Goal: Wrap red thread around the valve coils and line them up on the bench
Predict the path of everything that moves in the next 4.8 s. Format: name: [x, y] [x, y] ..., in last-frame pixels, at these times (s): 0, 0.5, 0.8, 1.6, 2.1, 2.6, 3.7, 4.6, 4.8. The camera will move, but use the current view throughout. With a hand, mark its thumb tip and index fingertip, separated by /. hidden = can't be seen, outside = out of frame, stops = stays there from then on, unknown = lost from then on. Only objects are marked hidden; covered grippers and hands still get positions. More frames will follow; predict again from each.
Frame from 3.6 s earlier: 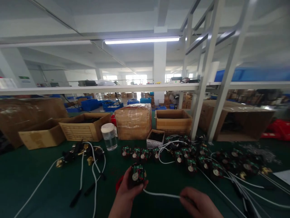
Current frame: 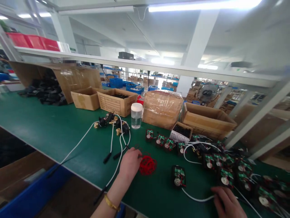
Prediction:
thin red thread loop: hidden hidden hidden hidden hidden [186, 171] [181, 167] stops
left hand: [139, 158]/[142, 158] [140, 156]/[141, 157] [140, 155]/[141, 159] [145, 157]/[145, 160] [161, 165]/[158, 169] [187, 170]/[182, 172] [175, 167]/[177, 167] [172, 168]/[174, 166] [173, 167]/[175, 166]

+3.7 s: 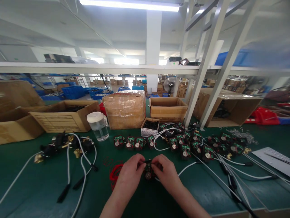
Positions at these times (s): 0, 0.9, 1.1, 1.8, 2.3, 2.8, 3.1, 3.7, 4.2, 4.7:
left hand: [143, 164]/[145, 164] [141, 166]/[144, 163] [142, 166]/[144, 163] [142, 162]/[144, 164] [141, 164]/[144, 164] [138, 170]/[141, 169] [140, 176]/[142, 172] [141, 178]/[144, 173] [141, 179]/[145, 174] [141, 186]/[143, 174]
right hand: [154, 166]/[152, 167] [154, 161]/[151, 163] [155, 160]/[152, 162] [155, 160]/[153, 161] [153, 162]/[152, 160] [153, 163]/[150, 165] [150, 162]/[148, 161] [150, 163]/[147, 164] [150, 165]/[147, 167] [149, 173]/[147, 178]

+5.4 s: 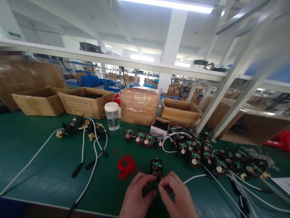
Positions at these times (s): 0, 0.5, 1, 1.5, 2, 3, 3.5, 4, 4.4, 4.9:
thin red thread loop: [158, 183] [160, 190] [161, 185] [159, 178] [158, 169] [157, 161] [158, 160] stops
left hand: [152, 193]/[157, 181] [154, 195]/[158, 188] [155, 185]/[158, 186] [155, 178]/[159, 180] [153, 170]/[156, 172] [151, 162]/[154, 165] [153, 159]/[155, 162] [154, 158]/[156, 158] [153, 158]/[155, 159] [152, 158]/[154, 160]
right hand: [163, 187]/[160, 192] [166, 190]/[164, 195] [167, 182]/[164, 183] [163, 181]/[161, 181] [163, 170]/[161, 170] [163, 164]/[160, 164] [165, 162]/[161, 163] [164, 162]/[162, 161] [164, 162]/[161, 161] [163, 159]/[160, 161]

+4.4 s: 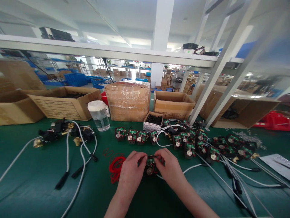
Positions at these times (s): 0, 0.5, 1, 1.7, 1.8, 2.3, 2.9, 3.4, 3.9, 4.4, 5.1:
thin red thread loop: [151, 156] [150, 156] [149, 157] [148, 158] stops
left hand: [145, 156]/[148, 157] [144, 156]/[147, 158] [144, 157]/[147, 158] [143, 161]/[146, 156] stops
right hand: [158, 159]/[155, 158] [157, 156]/[154, 158] [153, 158]/[151, 158] [153, 157]/[151, 158] [153, 157]/[151, 159] [151, 160]/[149, 158] [150, 161]/[148, 159] [150, 159]/[147, 159] [151, 159]/[147, 159] [151, 158]/[147, 158] [153, 161]/[149, 157]

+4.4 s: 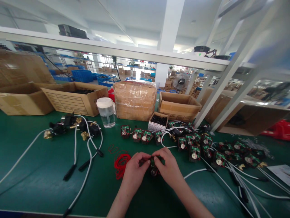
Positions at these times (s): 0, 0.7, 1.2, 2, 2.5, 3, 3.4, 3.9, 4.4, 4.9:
thin red thread loop: [152, 157] [153, 158] [154, 158] [158, 157] [158, 160] [157, 176] [161, 183] [165, 197] [173, 196] [178, 201]
left hand: [149, 160]/[151, 158] [149, 161]/[151, 158] [149, 161]/[151, 158] [150, 158]/[152, 159] [148, 159]/[151, 157] [142, 167]/[148, 159] [143, 172]/[152, 172] [146, 188]/[149, 185] [155, 206]/[159, 203] [161, 194]/[163, 201]
right hand: [157, 158]/[153, 157] [158, 160]/[155, 157] [160, 158]/[156, 158] [165, 157]/[161, 159] [163, 163]/[162, 166] [158, 176]/[157, 180] [162, 183]/[162, 187] [174, 191]/[171, 194] [176, 195]/[170, 193] [181, 195]/[176, 193]

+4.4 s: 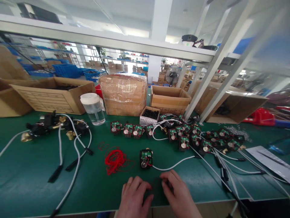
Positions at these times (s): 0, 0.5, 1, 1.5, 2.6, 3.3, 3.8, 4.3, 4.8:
thin red thread loop: [156, 185] [160, 188] [160, 188] [160, 188] [160, 188] [156, 178] [153, 171] [148, 159] [146, 156]
left hand: [147, 194]/[150, 191] [151, 184]/[152, 189] [137, 185]/[142, 182] [132, 201]/[146, 188] [140, 205]/[144, 195] [141, 202]/[145, 205] [146, 176]/[150, 173] [142, 160]/[146, 161] [141, 157]/[143, 160]
right hand: [165, 182]/[160, 181] [170, 181]/[165, 181] [170, 183]/[164, 182] [168, 188]/[154, 180] [163, 210]/[156, 205] [161, 206]/[157, 209] [156, 173]/[154, 174] [152, 159]/[151, 159] [151, 158]/[150, 158]

